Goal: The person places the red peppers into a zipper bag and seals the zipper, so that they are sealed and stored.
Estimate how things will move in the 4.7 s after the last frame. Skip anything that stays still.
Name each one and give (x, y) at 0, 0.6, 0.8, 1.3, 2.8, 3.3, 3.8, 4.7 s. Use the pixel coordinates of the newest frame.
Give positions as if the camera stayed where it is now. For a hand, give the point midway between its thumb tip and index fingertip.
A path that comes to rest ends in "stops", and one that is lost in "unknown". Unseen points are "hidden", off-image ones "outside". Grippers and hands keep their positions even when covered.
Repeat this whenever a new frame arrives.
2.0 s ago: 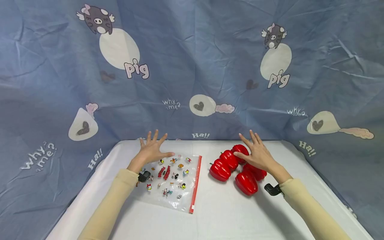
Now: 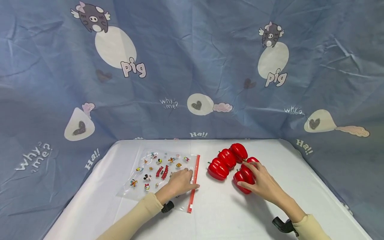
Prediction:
red bell pepper: (243, 182) (244, 181) (244, 181) (244, 180) (244, 180) (243, 178) (242, 175) (235, 167)
left hand: (190, 183) (189, 185) (188, 186) (186, 185) (184, 179) stops
right hand: (236, 174) (242, 179) (243, 180) (244, 183) (243, 182) (242, 180) (243, 177) (235, 169)

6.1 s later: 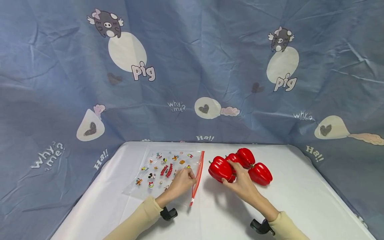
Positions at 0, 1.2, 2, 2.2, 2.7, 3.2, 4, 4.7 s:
red bell pepper: (221, 170) (208, 176) (208, 183) (207, 184) (206, 185) (205, 184) (201, 182) (199, 181)
right hand: (221, 170) (209, 178) (208, 184) (207, 184) (206, 186) (205, 186) (201, 183) (200, 183)

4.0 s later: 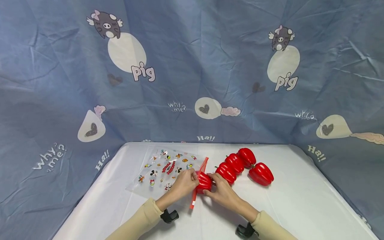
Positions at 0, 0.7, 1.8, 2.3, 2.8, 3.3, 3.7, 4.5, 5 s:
red bell pepper: (202, 182) (199, 182) (192, 181) (189, 180) (187, 179) (186, 179) (186, 179) (186, 179) hidden
right hand: (201, 183) (201, 183) (193, 183) (192, 184) (192, 186) (193, 185) (196, 186) (207, 183) (216, 176)

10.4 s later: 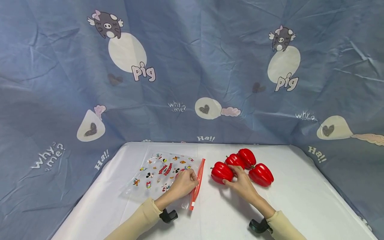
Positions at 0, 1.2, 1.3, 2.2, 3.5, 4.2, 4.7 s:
red bell pepper: (222, 173) (211, 175) (211, 176) (206, 181) (201, 184) (197, 184) (194, 184)
right hand: (222, 173) (211, 175) (211, 176) (205, 181) (202, 185) (198, 184) (196, 183)

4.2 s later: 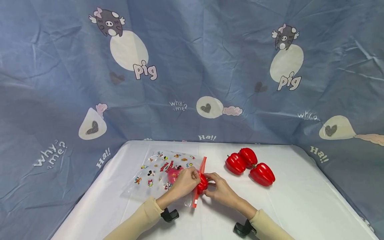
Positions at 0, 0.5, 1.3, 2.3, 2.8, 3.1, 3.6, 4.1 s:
right hand: (199, 183) (197, 182) (193, 184) (193, 187) (198, 186) (201, 186) (207, 183) (213, 180)

